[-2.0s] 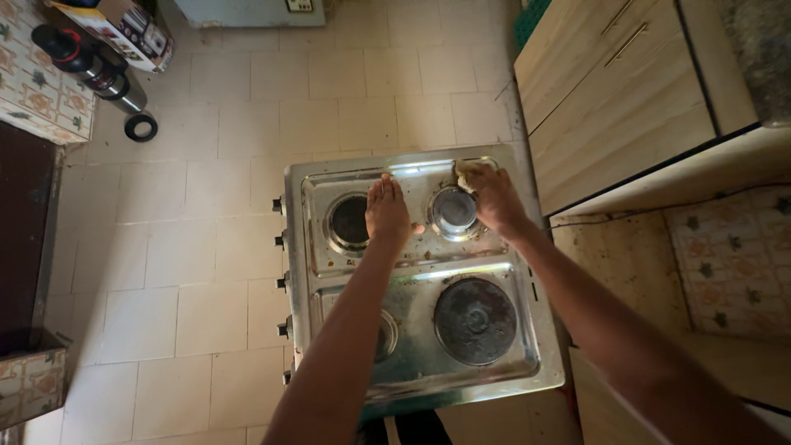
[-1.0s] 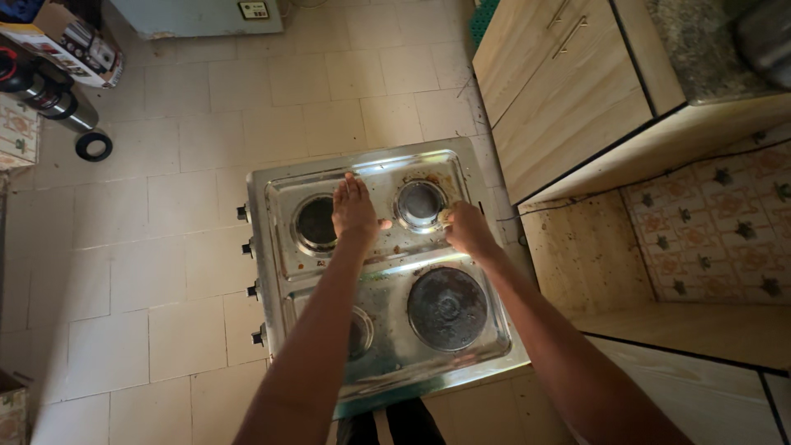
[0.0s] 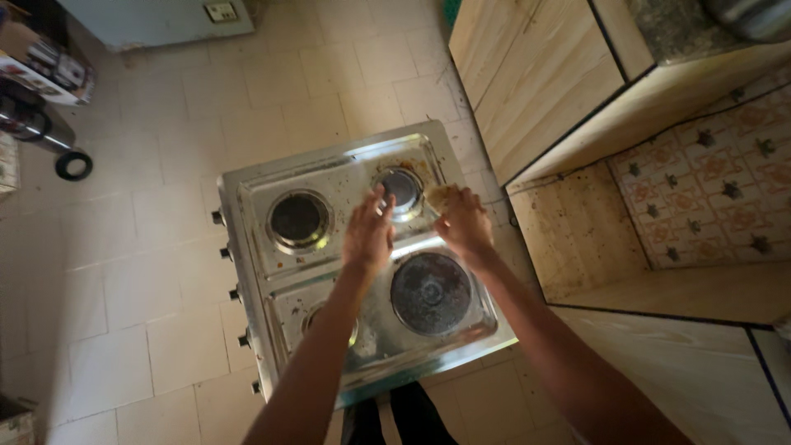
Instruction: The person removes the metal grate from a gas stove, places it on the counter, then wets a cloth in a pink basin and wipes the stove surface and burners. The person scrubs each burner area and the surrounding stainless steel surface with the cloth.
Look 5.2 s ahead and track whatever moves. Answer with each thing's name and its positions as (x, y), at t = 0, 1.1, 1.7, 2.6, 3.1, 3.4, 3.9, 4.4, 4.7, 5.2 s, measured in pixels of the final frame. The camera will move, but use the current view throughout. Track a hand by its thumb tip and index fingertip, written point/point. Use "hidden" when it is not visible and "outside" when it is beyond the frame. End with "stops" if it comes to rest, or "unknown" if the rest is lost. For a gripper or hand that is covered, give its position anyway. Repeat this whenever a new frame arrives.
yellowish cleaning cloth: (441, 198) (465, 224) (421, 290) (387, 274) (389, 282) (388, 280) (400, 303) (414, 367) (480, 384) (450, 387)
small round burner cap: (398, 189) (407, 216) (387, 280) (318, 293) (316, 281) (316, 276) (324, 278) hidden hidden hidden
large black burner cap: (295, 218) (295, 218) (295, 218) (295, 218) (313, 275) (308, 283) (311, 304) (312, 380) (329, 397) (338, 403)
left hand: (389, 226)/(391, 193) (401, 206)/(403, 195) (404, 287)/(382, 257) (342, 293)/(318, 265) (340, 279)/(317, 256) (339, 275)/(319, 253) (316, 258)/(334, 240) (350, 281)/(378, 277) (367, 304)/(378, 293) (369, 316)/(377, 308)
right hand: (442, 217)/(453, 188) (475, 220)/(466, 208) (428, 264)/(421, 249) (346, 253)/(378, 216) (357, 275)/(360, 215) (359, 282)/(349, 226) (357, 293)/(362, 231) (364, 347)/(370, 275) (442, 354)/(466, 308) (422, 346)/(442, 320)

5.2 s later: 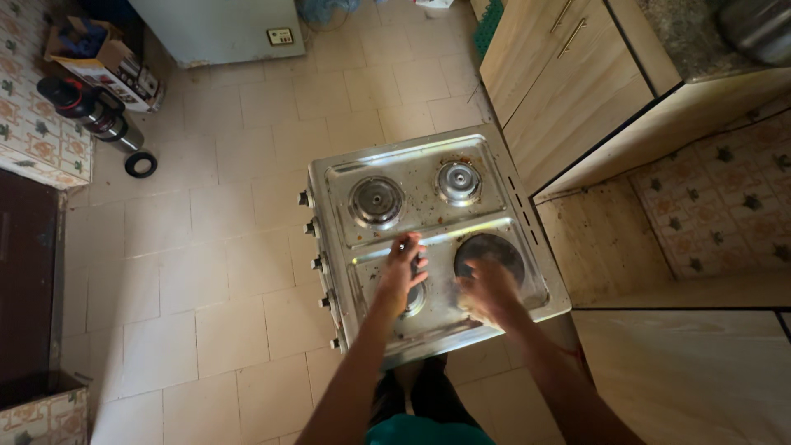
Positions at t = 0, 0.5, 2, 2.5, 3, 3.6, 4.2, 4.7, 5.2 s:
yellowish cleaning cloth: (480, 314) (437, 315) (484, 327) (505, 294) (508, 278) (506, 278) (523, 276) (534, 257) (475, 249)
large black burner cap: (412, 260) (375, 258) (471, 273) (495, 257) (492, 247) (494, 248) (498, 253) (501, 256) hidden
medium grey burner cap: (413, 295) (418, 285) (473, 272) (493, 258) (489, 248) (493, 249) (497, 250) (496, 241) (496, 241)
left hand: (414, 240)/(418, 238) (392, 245)/(394, 244) (457, 247)/(470, 256) (484, 257)/(481, 243) (481, 248)/(470, 242) (486, 246)/(474, 242) (491, 252)/(478, 249) (488, 250)/(473, 241) (468, 233)/(464, 233)
right hand: (454, 279)/(470, 259) (410, 295)/(417, 264) (463, 290)/(469, 266) (505, 264)/(503, 257) (500, 252)/(504, 247) (499, 253)/(507, 243) (514, 247)/(525, 242) (537, 225)/(534, 233) (478, 225)/(488, 226)

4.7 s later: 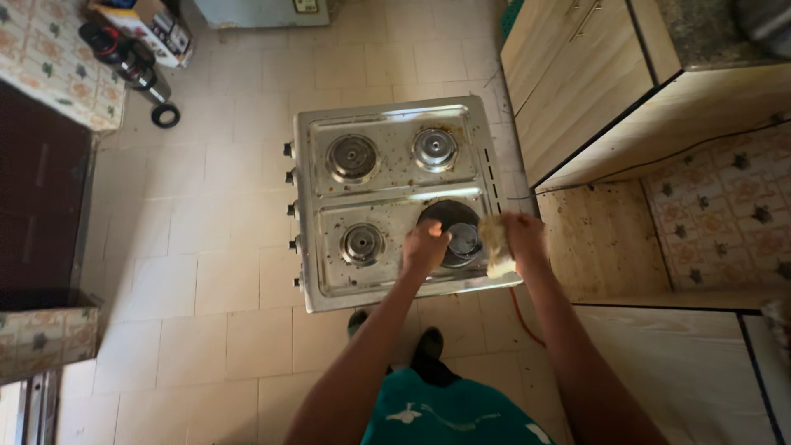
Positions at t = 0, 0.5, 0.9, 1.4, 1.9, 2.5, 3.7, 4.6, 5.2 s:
yellowish cleaning cloth: (496, 247) (433, 228) (388, 192) (408, 162) (434, 79) (433, 71) (372, 102) (363, 156) (416, 82)
left hand: (449, 234)/(438, 223) (426, 210)/(425, 211) (378, 187)/(380, 188) (388, 174)/(391, 166) (371, 141)/(370, 85) (380, 134)/(374, 70) (357, 147)/(367, 79) (352, 132)/(367, 91) (385, 126)/(381, 87)
right hand: (502, 215)/(500, 223) (439, 204)/(451, 207) (374, 201)/(391, 170) (421, 170)/(412, 157) (440, 88)/(438, 70) (438, 84)/(436, 72) (378, 100)/(369, 85) (373, 154)/(364, 147) (420, 63)/(424, 61)

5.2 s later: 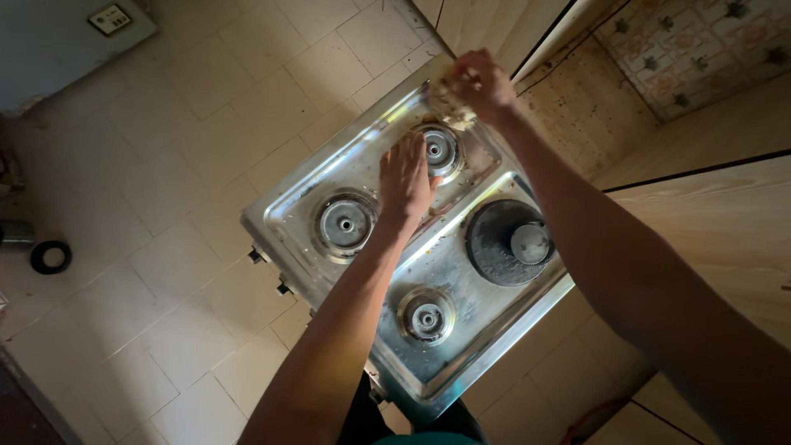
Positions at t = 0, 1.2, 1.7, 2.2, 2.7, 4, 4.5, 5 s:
yellowish cleaning cloth: (452, 101) (454, 129) (469, 166) (457, 182) (482, 120) (466, 131) (478, 151) (466, 165)
left hand: (440, 179)/(417, 135) (440, 178)/(419, 135) (428, 171)/(423, 135) (429, 166)/(425, 136) (445, 174)/(416, 142) (443, 176)/(419, 142) (420, 149)/(425, 144) (419, 152)/(426, 137)
right hand: (448, 75)/(453, 70) (468, 153)/(457, 136) (465, 193)/(464, 174) (456, 208)/(453, 195) (477, 120)/(471, 107) (470, 159)/(465, 137) (461, 172)/(468, 161) (448, 189)/(458, 174)

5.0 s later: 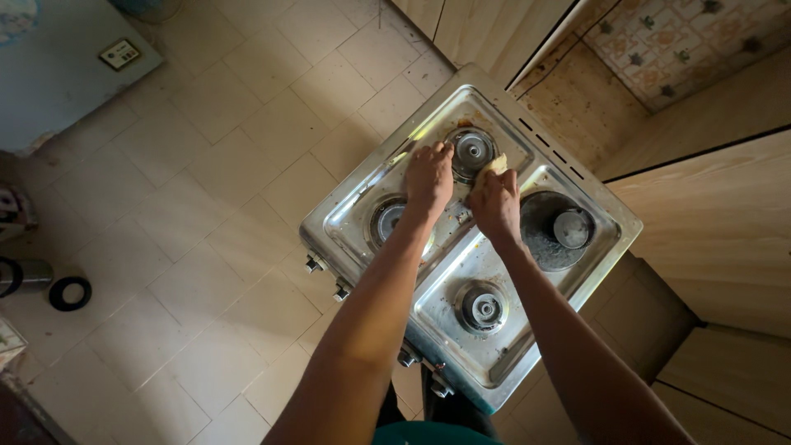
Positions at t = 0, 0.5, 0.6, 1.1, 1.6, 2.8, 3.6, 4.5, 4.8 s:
yellowish cleaning cloth: (493, 169) (481, 182) (474, 187) (511, 210) (489, 202) (435, 139) (477, 194) (514, 120) (523, 137)
left hand: (445, 162)/(449, 147) (444, 163)/(455, 142) (446, 162)/(457, 141) (505, 207)/(478, 180) (473, 200)/(467, 196) (458, 206)/(416, 165) (459, 213)/(415, 165) (462, 217)/(416, 169) (461, 222)/(418, 172)
right hand: (478, 193)/(485, 179) (474, 204)/(477, 182) (472, 207)/(473, 186) (541, 198)/(521, 192) (503, 238)/(499, 197) (461, 160)/(433, 139) (498, 201)/(476, 195) (533, 122)/(517, 116) (530, 162)/(528, 141)

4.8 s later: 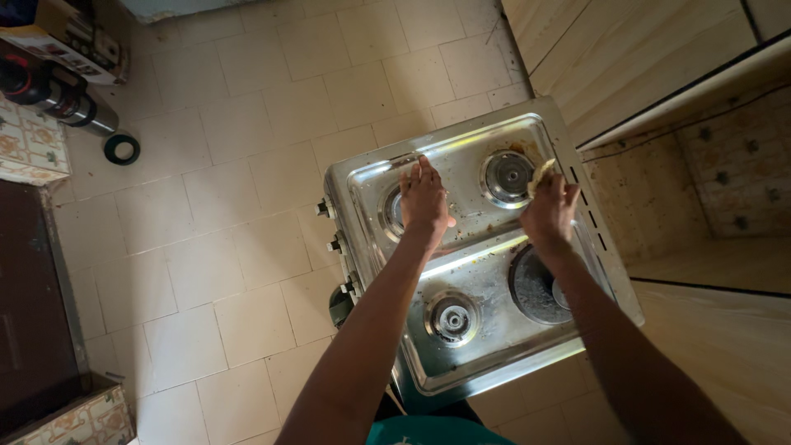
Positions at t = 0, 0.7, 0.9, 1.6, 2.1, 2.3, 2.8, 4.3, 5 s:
yellowish cleaning cloth: (540, 177) (505, 209) (492, 216) (448, 250) (461, 276) (496, 271) (488, 237) (460, 105) (480, 157)
left hand: (450, 227)/(430, 164) (453, 228)/(429, 168) (447, 216)/(430, 167) (449, 222)/(432, 176) (449, 218)/(437, 176) (457, 209)/(450, 182) (480, 245)/(469, 227) (444, 179)/(423, 129) (442, 183)/(429, 133)
right hand: (538, 203)/(543, 183) (497, 232)/(504, 224) (489, 239)/(490, 229) (443, 271)/(447, 249) (470, 277)/(459, 279) (518, 268)/(504, 263) (519, 228)/(498, 221) (470, 121)/(463, 89) (494, 164)/(492, 142)

